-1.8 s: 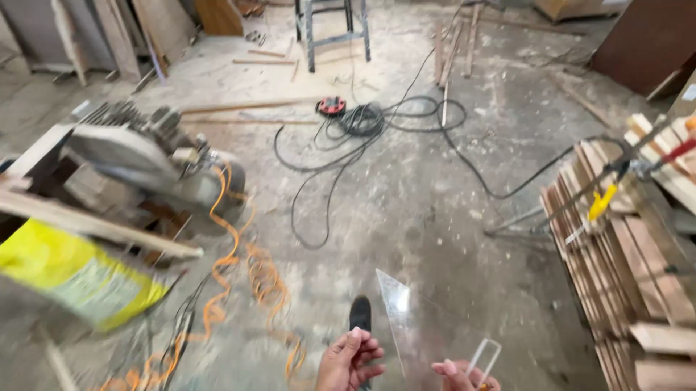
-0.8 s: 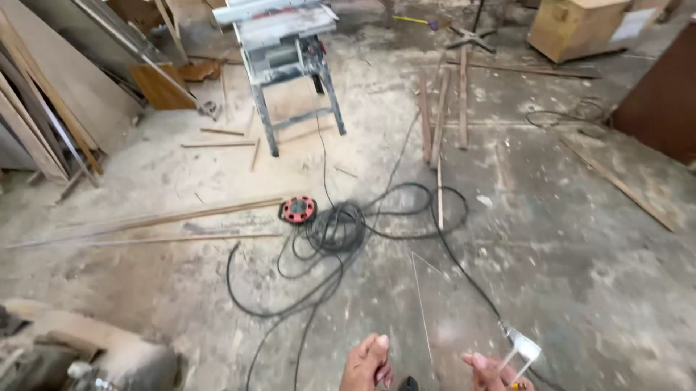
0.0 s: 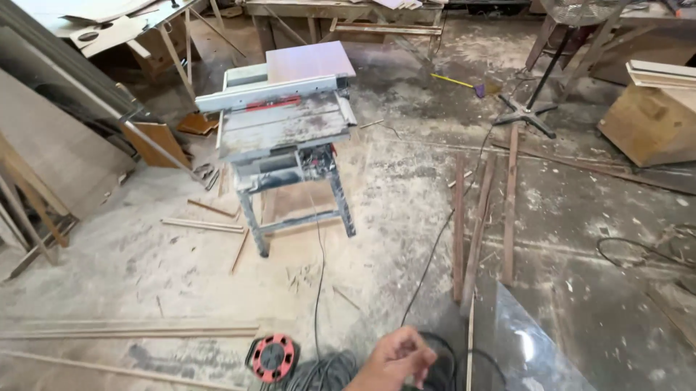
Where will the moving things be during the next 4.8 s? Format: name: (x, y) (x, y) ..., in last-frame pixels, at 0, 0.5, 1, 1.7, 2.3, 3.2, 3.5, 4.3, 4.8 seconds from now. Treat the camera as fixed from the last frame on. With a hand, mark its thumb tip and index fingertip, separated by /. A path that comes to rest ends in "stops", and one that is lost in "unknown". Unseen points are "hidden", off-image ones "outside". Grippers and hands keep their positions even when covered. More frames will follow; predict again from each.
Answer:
clear plastic set square: (516, 316) (538, 166) (465, 95) (403, 66) (357, 42) (344, 61) (345, 61) (343, 59) (335, 64)
short yellow pencil: hidden hidden hidden (424, 50) (369, 28) (351, 48) (353, 46) (352, 45) (348, 54)
larger glossy wooden panel: (310, 62) (310, 62) (310, 62) (310, 62) (310, 62) (308, 81) (311, 85) (303, 60) (303, 54)
left hand: (421, 348)/(417, 352) (477, 184)/(477, 194) (449, 87)/(445, 88) (396, 54)/(395, 57) (345, 58)/(333, 54) (348, 95)/(348, 102) (349, 96)/(349, 101) (346, 63)/(333, 62) (349, 56)/(336, 54)

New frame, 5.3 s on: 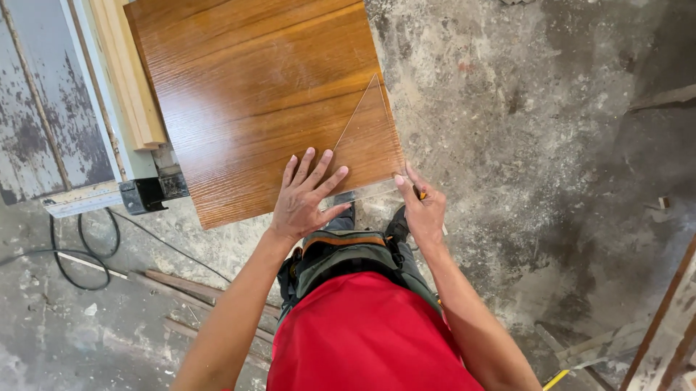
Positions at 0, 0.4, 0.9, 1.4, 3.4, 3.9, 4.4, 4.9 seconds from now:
clear plastic set square: (368, 152) (367, 153) (366, 150) (367, 150) (524, 72) outside outside outside
short yellow pencil: (422, 194) (421, 196) (421, 194) (421, 197) hidden outside outside outside
left hand: (349, 207)/(347, 168) (350, 207)/(348, 169) (350, 207)/(348, 167) (349, 208)/(347, 167) (459, 111)/(470, 117) outside outside outside/(692, 205)
right hand: (398, 181)/(405, 167) (402, 178)/(405, 167) (403, 173)/(407, 164) (397, 180)/(404, 165) outside outside outside outside

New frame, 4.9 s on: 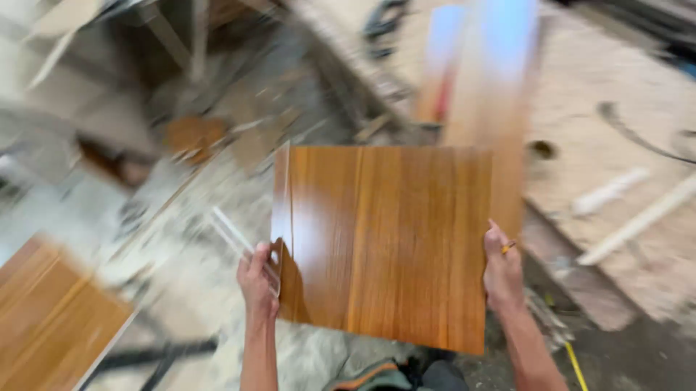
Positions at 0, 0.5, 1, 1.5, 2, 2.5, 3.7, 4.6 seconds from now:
clear plastic set square: (261, 217) outside outside outside outside (136, 383) (142, 374) (140, 376)
short yellow pencil: (507, 248) (303, 311) (198, 362) outside (198, 383) (199, 375) stops
smaller glossy wooden panel: (383, 241) (185, 376) outside outside outside stops
left hand: (262, 248)/(265, 247) outside outside outside outside outside outside outside
right hand: (489, 234)/(479, 219) (285, 305)/(282, 303) (180, 362)/(185, 361) outside (180, 388)/(187, 372) (179, 382)/(183, 360) (184, 382)/(188, 363) (186, 386)/(185, 366)

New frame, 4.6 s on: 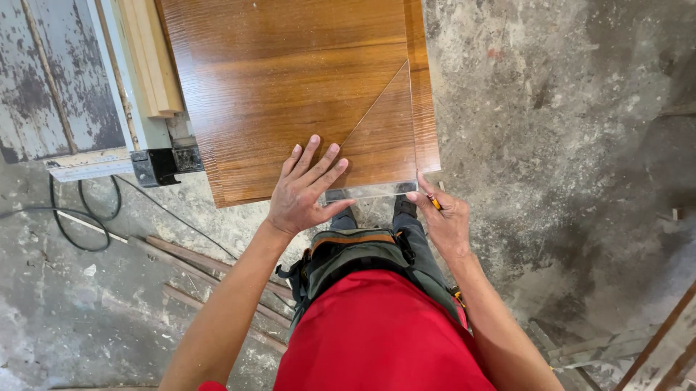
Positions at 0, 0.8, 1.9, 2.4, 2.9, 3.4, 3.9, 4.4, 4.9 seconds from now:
clear plastic set square: (383, 147) (380, 146) (340, 181) (327, 176) (338, 173) (339, 177) (374, 182) (404, 178) (412, 176)
short yellow pencil: (434, 202) (434, 201) (437, 205) (428, 196) (425, 184) (429, 187) (429, 179) (442, 189) (440, 186)
smaller glossy wooden panel: (299, 78) (299, 78) (299, 78) (299, 78) (315, 73) (299, 79) (292, 69) stops
left hand: (353, 202)/(346, 161) (352, 203)/(345, 160) (353, 210)/(343, 165) (272, 174)/(241, 151) (248, 186)/(235, 177) (247, 201)/(234, 188) (376, 203)/(384, 145) (374, 200)/(380, 141) (370, 199)/(380, 141)
right hand: (412, 197)/(421, 176) (410, 195)/(419, 177) (416, 203)/(422, 188) (408, 187)/(419, 192) (417, 182)/(410, 189) (419, 180)/(414, 192) (417, 170)/(407, 184) (414, 187)/(432, 163) (410, 187)/(426, 158)

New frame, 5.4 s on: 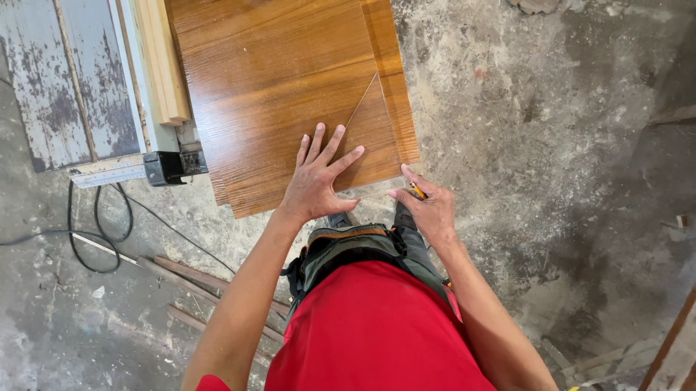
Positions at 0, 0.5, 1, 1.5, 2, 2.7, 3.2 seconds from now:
clear plastic set square: (368, 148) (368, 145) (353, 156) (106, 220) (39, 216) outside outside
short yellow pencil: (419, 192) (419, 190) (433, 177) (428, 160) (419, 150) (417, 125) (433, 120)
larger glossy wooden panel: (289, 70) (289, 70) (289, 70) (289, 70) (289, 70) (275, 98) (295, 98)
smaller glossy wooden panel: (286, 91) (286, 91) (286, 91) (286, 91) (286, 91) (302, 126) (320, 128)
left hand: (356, 204)/(363, 150) (357, 203)/(363, 148) (355, 208)/(367, 162) (203, 211)/(195, 201) (40, 188)/(32, 187) (205, 181)/(173, 166) (237, 180)/(194, 179)
right hand: (393, 193)/(405, 168) (395, 192)/(407, 169) (419, 171)/(414, 160) (425, 160)/(416, 150) (408, 134)/(412, 132) (399, 115)/(399, 129) (412, 100)/(413, 129)

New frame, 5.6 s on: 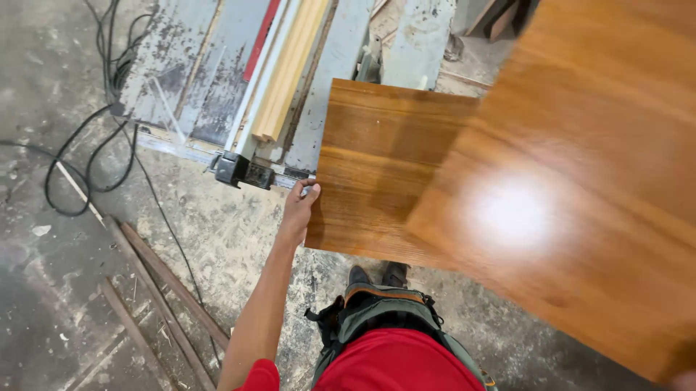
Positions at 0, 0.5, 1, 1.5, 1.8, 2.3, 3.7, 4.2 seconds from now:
short yellow pencil: hidden (548, 249) (522, 230) (510, 230) (513, 237) (509, 249) (463, 127) hidden
larger glossy wooden panel: (593, 174) (440, 167) (423, 161) (416, 159) (415, 169) (399, 164) (349, 178) (272, 165)
left hand: (317, 186)/(318, 185) (298, 180)/(317, 180) (331, 204)/(324, 185) (325, 200)/(319, 183) (326, 204)/(318, 188) (314, 232)/(317, 221) (400, 286)/(381, 279) (346, 259)/(337, 258)
right hand: (686, 301)/(656, 307) (541, 228)/(523, 244) (518, 212)/(502, 221) (502, 213)/(500, 227) (503, 220)/(495, 234) (497, 231)/(496, 219) (444, 127)/(437, 123) (353, 84)/(343, 84)

